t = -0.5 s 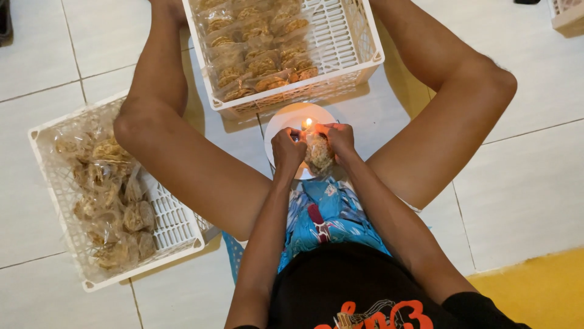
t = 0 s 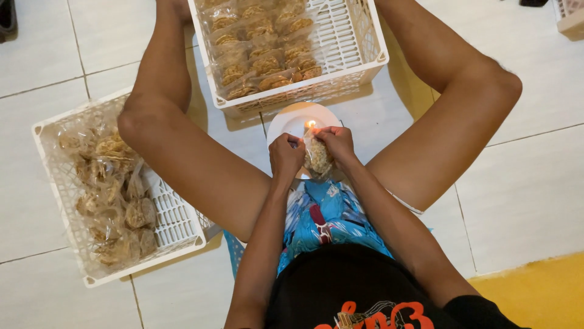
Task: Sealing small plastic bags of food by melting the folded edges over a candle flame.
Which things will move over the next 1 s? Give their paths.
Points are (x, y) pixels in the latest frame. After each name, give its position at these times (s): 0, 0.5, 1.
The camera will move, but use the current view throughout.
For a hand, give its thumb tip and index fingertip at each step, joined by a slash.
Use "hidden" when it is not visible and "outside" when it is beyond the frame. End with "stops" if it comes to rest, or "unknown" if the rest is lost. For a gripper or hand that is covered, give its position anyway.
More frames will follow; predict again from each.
left hand: (300, 144)/(299, 145) (305, 136)/(306, 135) (308, 140)/(308, 143)
right hand: (315, 133)/(316, 134) (309, 139)/(312, 140) (326, 128)/(326, 128)

